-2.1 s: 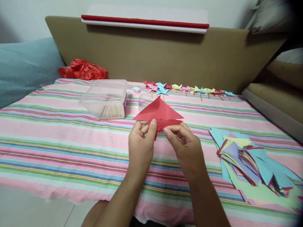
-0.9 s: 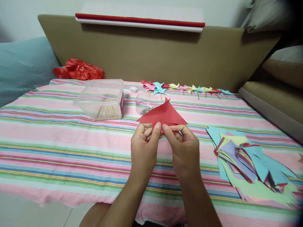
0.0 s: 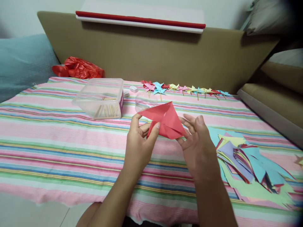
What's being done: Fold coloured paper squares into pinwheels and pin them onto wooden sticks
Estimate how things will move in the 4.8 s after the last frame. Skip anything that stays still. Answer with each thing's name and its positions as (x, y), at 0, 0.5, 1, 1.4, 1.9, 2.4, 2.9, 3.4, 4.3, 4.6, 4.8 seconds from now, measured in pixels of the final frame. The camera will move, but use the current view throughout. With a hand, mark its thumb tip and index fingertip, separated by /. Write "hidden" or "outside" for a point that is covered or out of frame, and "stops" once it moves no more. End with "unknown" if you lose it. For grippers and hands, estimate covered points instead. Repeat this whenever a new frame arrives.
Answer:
red paper pinwheel: (164, 121) (169, 130) (169, 121) (162, 121) (155, 119) (162, 119) (164, 120) (160, 120) (171, 133) (168, 134) (165, 134)
left hand: (162, 123)/(152, 113) (168, 133)/(157, 109) (169, 125)/(168, 130) (159, 121)/(159, 125) (154, 120)/(153, 127) (163, 123)/(163, 131) (165, 123)/(164, 131) (160, 121)/(157, 130) (170, 131)/(158, 144) (166, 134)/(162, 144) (165, 133)/(163, 142)
right hand: (191, 117)/(185, 116) (167, 131)/(165, 130) (169, 123)/(166, 125) (172, 122)/(169, 120) (160, 133)/(159, 130) (168, 126)/(169, 129) (165, 127)/(168, 131) (157, 135)/(161, 130) (170, 133)/(170, 136) (167, 135)/(165, 133) (163, 135)/(163, 135)

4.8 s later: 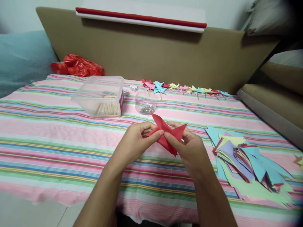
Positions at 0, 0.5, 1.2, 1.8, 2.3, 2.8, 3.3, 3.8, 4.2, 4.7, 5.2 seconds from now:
red paper pinwheel: (166, 132) (172, 120) (151, 118) (160, 117) (162, 117) (162, 117) (157, 120) (158, 123) (177, 136) (168, 126) (165, 125)
left hand: (166, 131)/(164, 140) (174, 123)/(171, 127) (152, 115)/(150, 119) (165, 121)/(162, 130) (167, 121)/(165, 130) (165, 121)/(165, 129) (160, 119)/(159, 127) (160, 120)/(157, 135) (176, 131)/(170, 148) (162, 122)/(169, 136) (160, 121)/(166, 135)
right hand: (164, 133)/(164, 133) (173, 122)/(170, 124) (160, 134)/(157, 126) (168, 125)/(168, 126) (168, 124)/(168, 126) (166, 125)/(167, 126) (161, 132)/(164, 129) (181, 126)/(177, 123) (168, 102)/(169, 102) (144, 105)/(146, 104) (144, 107)/(145, 105)

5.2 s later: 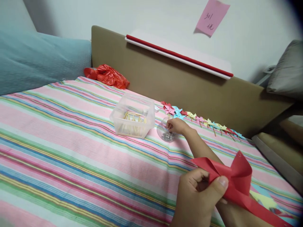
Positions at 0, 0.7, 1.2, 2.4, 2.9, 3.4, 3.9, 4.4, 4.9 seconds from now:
red paper pinwheel: (231, 180) (229, 180) (207, 161) (209, 157) (218, 163) (218, 164) (220, 165) (222, 166) (225, 170)
small metal pin: hidden hidden hidden (227, 171) (219, 172) (218, 173) (220, 173) (224, 174) hidden
left hand: (230, 177)/(225, 191) (228, 175)/(223, 190) (212, 161)/(202, 169) (213, 162)/(204, 171) (224, 169)/(213, 175) (226, 171)/(216, 180) (224, 172)/(216, 180) (222, 174)/(219, 182) (221, 176)/(218, 179)
right hand: (166, 130)/(167, 128) (167, 125)/(167, 124) (218, 176)/(216, 174) (235, 175)/(233, 175) (226, 174)/(221, 175) (225, 175)/(220, 174) (224, 176)/(222, 176) (228, 177)/(224, 175) (235, 179)/(236, 168)

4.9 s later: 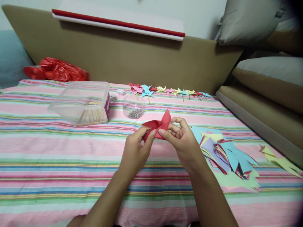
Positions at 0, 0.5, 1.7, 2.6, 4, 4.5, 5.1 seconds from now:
red paper pinwheel: (158, 127) (159, 129) (157, 129) (157, 131) (178, 114) (188, 111) (189, 112)
left hand: (156, 132)/(157, 135) (157, 134)/(157, 133) (156, 133)/(155, 134) (157, 135)/(155, 135) (102, 89)/(96, 91) unknown
right hand: (159, 130)/(168, 122) (160, 130)/(157, 124) (157, 130)/(156, 127) (158, 132)/(156, 129) (178, 119)/(180, 118) (190, 114)/(194, 115) (189, 115)/(193, 116)

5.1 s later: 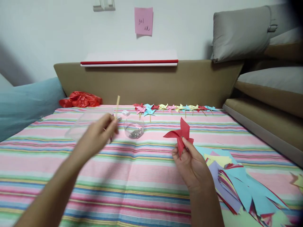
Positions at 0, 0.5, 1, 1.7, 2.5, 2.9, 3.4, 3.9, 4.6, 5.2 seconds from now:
red paper pinwheel: (181, 135) (181, 137) (170, 153) (178, 165) (179, 166) (177, 166) (174, 162) (163, 148) (120, 129) (135, 123)
wooden stick: (116, 115) (142, 148) (144, 159) (146, 167) (143, 171) (142, 171) (141, 172) (140, 163) (118, 152) (137, 148)
left hand: (119, 121)/(116, 129) (143, 156)/(150, 165) (147, 167)/(151, 173) (142, 172)/(149, 175) (143, 176)/(149, 171) (138, 177)/(148, 171) (139, 175)/(147, 174) (140, 171)/(148, 170) (128, 149)/(129, 155) (134, 152)/(136, 150)
right hand: (182, 138)/(185, 139) (179, 138)/(179, 137) (168, 150)/(169, 141) (174, 162)/(177, 151) (175, 156)/(178, 156) (173, 158)/(178, 156) (169, 157)/(175, 153) (162, 146)/(163, 142) (120, 173)/(122, 187) (143, 155)/(143, 169)

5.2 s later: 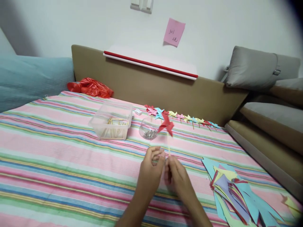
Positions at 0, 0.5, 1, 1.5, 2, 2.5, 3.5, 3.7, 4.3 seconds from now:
red paper pinwheel: (166, 124) (173, 121) (171, 120) (169, 118) (171, 117) stops
wooden stick: (169, 149) (174, 129) (174, 128) (171, 126) (172, 123) stops
light blue cut paper: (258, 203) (258, 203) (258, 203) (258, 203) (258, 203) (258, 203) (253, 195) (255, 192) (301, 197)
left hand: (165, 152)/(162, 150) (190, 193)/(190, 192) (195, 210)/(194, 206) (193, 213)/(192, 208) (194, 207)/(191, 206) (193, 193)/(188, 199) outside/(256, 201) outside/(258, 210) (246, 184)/(242, 172)
right hand: (171, 156)/(167, 170) (172, 135)/(174, 134) (171, 135)/(173, 135) (170, 133)/(172, 132) (221, 156)/(217, 156) (240, 192)/(241, 184) (254, 195)/(250, 197) (263, 194)/(254, 195) outside/(302, 174)

